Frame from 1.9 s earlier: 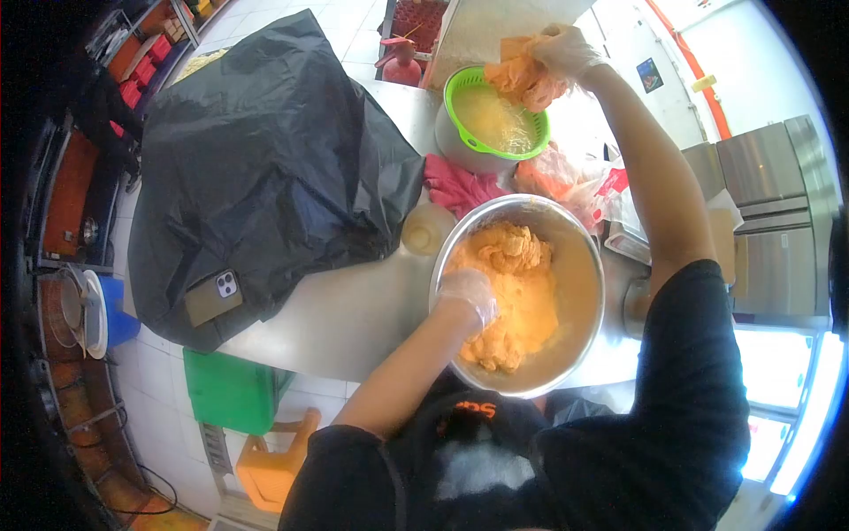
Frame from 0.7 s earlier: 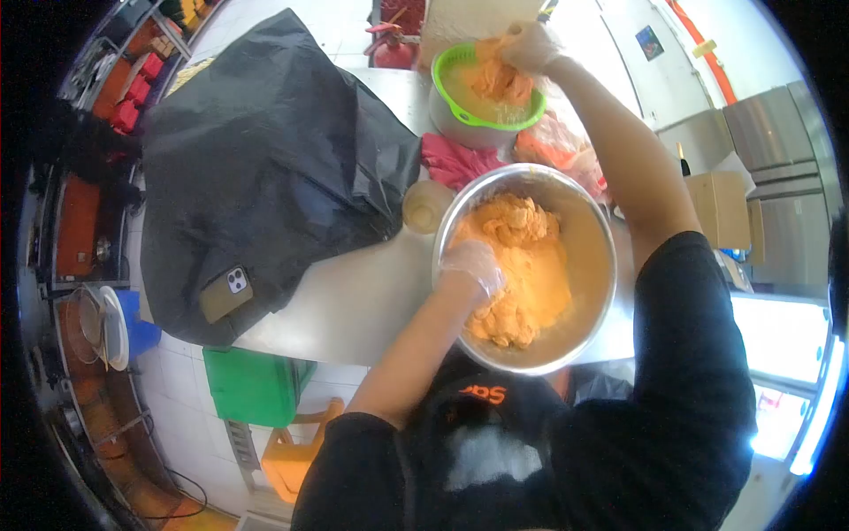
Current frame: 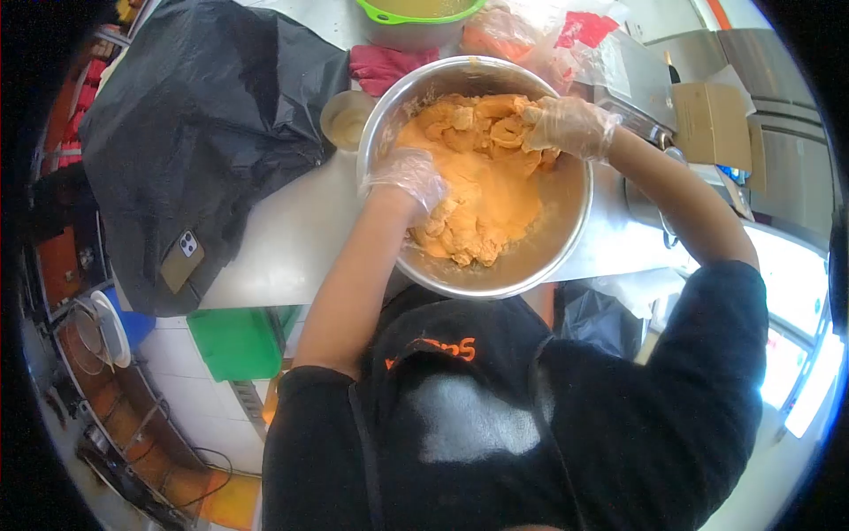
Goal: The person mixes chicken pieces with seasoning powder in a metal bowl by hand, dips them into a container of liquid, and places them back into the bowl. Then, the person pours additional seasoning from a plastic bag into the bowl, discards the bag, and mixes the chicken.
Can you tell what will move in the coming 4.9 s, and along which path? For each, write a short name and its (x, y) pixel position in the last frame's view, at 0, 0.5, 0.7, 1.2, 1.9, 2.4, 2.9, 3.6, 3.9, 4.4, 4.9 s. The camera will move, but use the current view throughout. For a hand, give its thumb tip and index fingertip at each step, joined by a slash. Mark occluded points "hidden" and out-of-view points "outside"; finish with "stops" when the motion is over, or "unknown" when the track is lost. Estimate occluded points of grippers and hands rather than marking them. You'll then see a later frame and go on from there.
bunch of seasoned chicken pieces: (511, 125) (512, 143) stops
bunch of seasoned chicken pieces: (460, 232) (460, 232) (453, 234) (456, 233) (475, 214) (481, 212) (506, 202) (517, 195) (485, 217) (501, 196) (503, 194)
left hand: (428, 187)/(429, 182) (428, 188)/(417, 179) (451, 211)/(425, 197) (425, 231)/(417, 217) (441, 196)/(425, 175) (463, 210)/(448, 197) (500, 269)/(490, 257) (470, 270)/(461, 261) (466, 228)/(443, 222) (469, 267)/(458, 241) (454, 237)/(428, 226)
right hand: (544, 139)/(528, 133) (497, 214)/(491, 203) (462, 196)/(458, 164) (491, 255)/(489, 235) (495, 216)/(485, 198) (493, 217)/(477, 188) (507, 214)/(492, 200) (513, 207)/(504, 196) (506, 233)/(485, 213) (502, 215)/(488, 198) (503, 201)/(492, 195)

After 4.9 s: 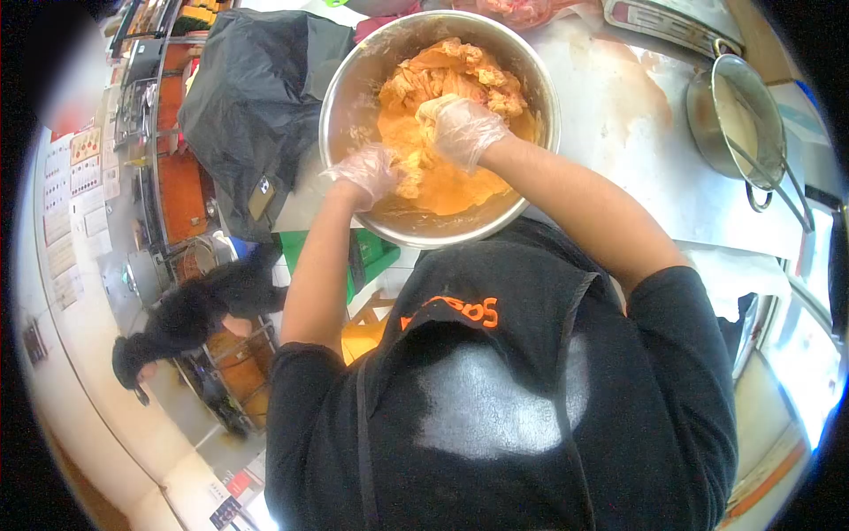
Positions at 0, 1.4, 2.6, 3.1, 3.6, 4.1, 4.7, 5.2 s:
bunch of seasoned chicken pieces: (435, 122) (447, 138) outside outside outside outside outside outside
left hand: (403, 171)/(388, 164) (365, 113)/(391, 111) (364, 114)/(373, 112) (350, 101)/(368, 126) (355, 103)/(368, 127) (352, 102)/(367, 130) (361, 105)/(376, 124) (361, 103)/(376, 126)
right hand: (435, 129)/(429, 126) (435, 142)/(433, 130) outside outside outside outside outside outside

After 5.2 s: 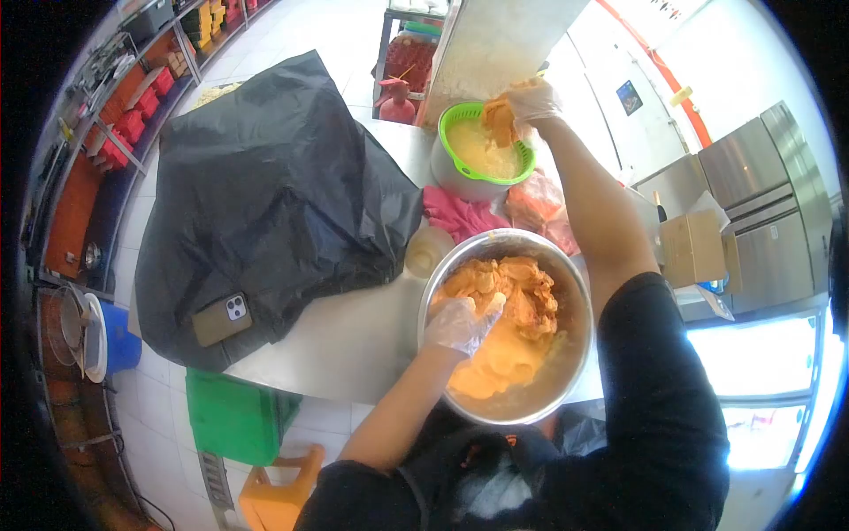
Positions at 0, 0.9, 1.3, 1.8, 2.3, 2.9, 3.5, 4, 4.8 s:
bunch of seasoned chicken pieces: (501, 119) (514, 284) (491, 326) (490, 333) (496, 334) (488, 337) (487, 333) (514, 320) (471, 351)
left hand: (501, 303)/(467, 318) (459, 265)/(454, 262) (462, 271)/(443, 281) (485, 327)/(456, 343) (476, 313)/(460, 317) (461, 284)/(438, 292) (494, 288)/(473, 297) (485, 260)/(481, 256) (490, 305)/(475, 312)
right hand: (511, 90)/(513, 91) (531, 274)/(530, 263) (538, 364)/(532, 357) (494, 400)/(490, 395) (529, 342)/(515, 338) (547, 327)/(539, 323) (515, 316)/(497, 312) (578, 295)/(561, 296) (463, 395)/(452, 380)

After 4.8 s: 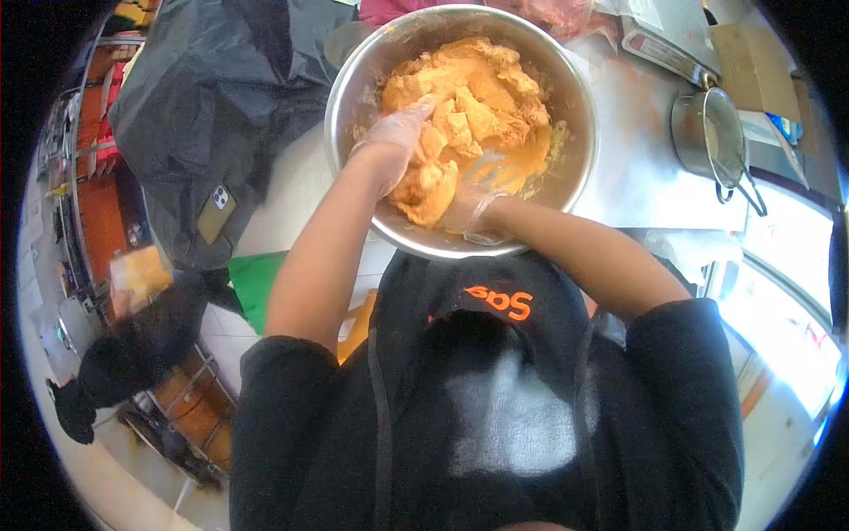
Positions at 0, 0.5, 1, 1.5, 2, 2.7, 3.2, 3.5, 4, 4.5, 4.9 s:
bunch of seasoned chicken pieces: (438, 162) (443, 133) (432, 123) (432, 123) hidden hidden hidden hidden hidden hidden hidden
left hand: (433, 102)/(431, 115) (409, 71)/(412, 74) (478, 143)/(468, 146) (463, 144)/(454, 138) (560, 218)/(561, 175) (536, 223)/(548, 175) (526, 225)/(537, 179) (526, 228)/(542, 186) (443, 272)/(454, 244) (426, 385)/(367, 377) (416, 335)/(412, 333)
right hand: (424, 220)/(418, 202) (536, 65)/(521, 70) (468, 227)/(483, 166) (551, 255)/(533, 219) (538, 125)/(514, 101) (523, 157)/(516, 154) (487, 148)/(489, 144) (490, 130)/(483, 121) (518, 86)/(512, 84) (433, 297)/(413, 315) (351, 360)/(359, 355)

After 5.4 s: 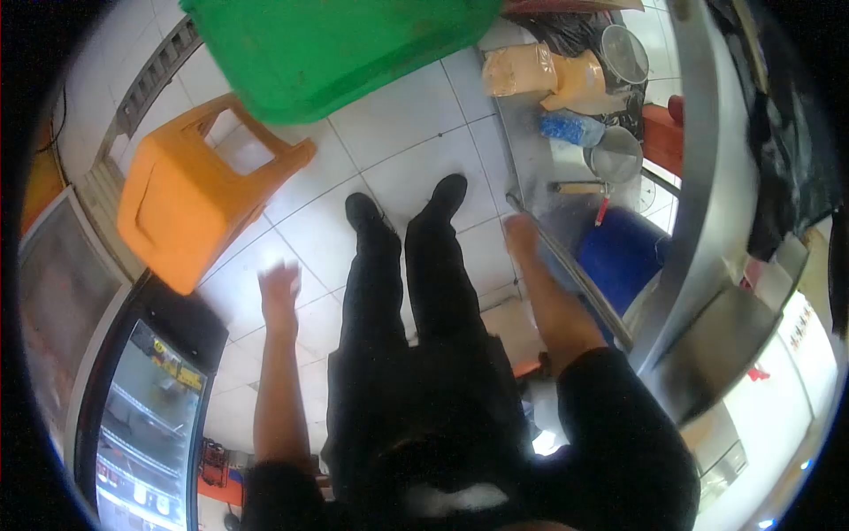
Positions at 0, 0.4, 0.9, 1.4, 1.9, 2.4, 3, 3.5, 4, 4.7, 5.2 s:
clear plastic seasoning bag: (581, 82) (580, 91) (584, 142) hidden hidden (739, 516) (755, 459) (767, 447) (771, 439) (773, 431) (771, 438)
left hand: (272, 274)/(282, 263) (326, 375)/(337, 384) (309, 332)/(311, 325) unknown
right hand: (500, 226)/(507, 221) (578, 111)/(587, 112) (592, 190)/(588, 183) unknown

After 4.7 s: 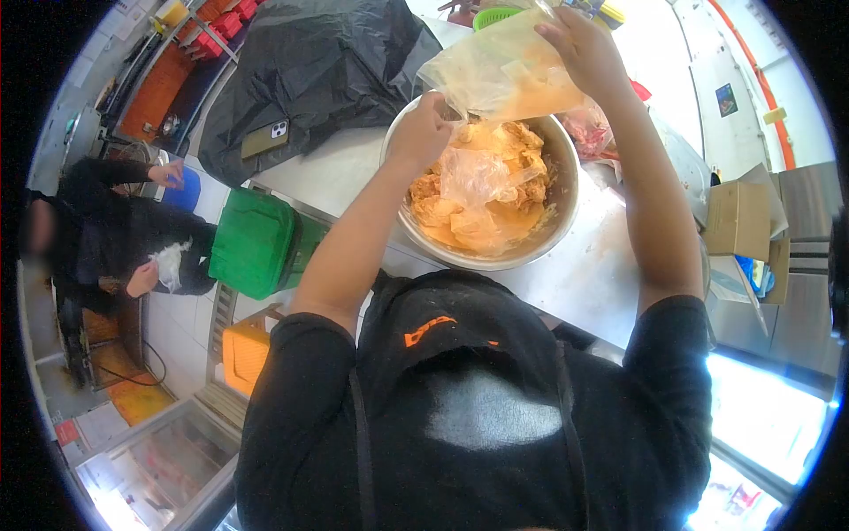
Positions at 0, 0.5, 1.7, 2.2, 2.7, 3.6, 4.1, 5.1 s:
clear plastic seasoning bag: (507, 72) (514, 73) (533, 80) (528, 81) (545, 95) (605, 120) (478, 110) (250, 239)
green trash bin lid: (252, 243) (252, 243) (252, 243) (252, 243) (252, 243) (252, 243) (252, 243) (202, 235)
left hand: (447, 126)/(438, 98) (458, 130)/(445, 100) (484, 143)/(464, 104) (478, 139)/(462, 111) (487, 127)/(479, 127) (337, 108)/(326, 102) (275, 279)/(284, 288) (183, 287)/(193, 287)
right hand: (540, 30)/(555, 20) (547, 24)/(554, 14) (577, 34)/(574, 21) (593, 54)/(591, 50) (616, 70)/(611, 62) (670, 176)/(673, 172) (561, 153)/(552, 148) (279, 227)/(292, 228)

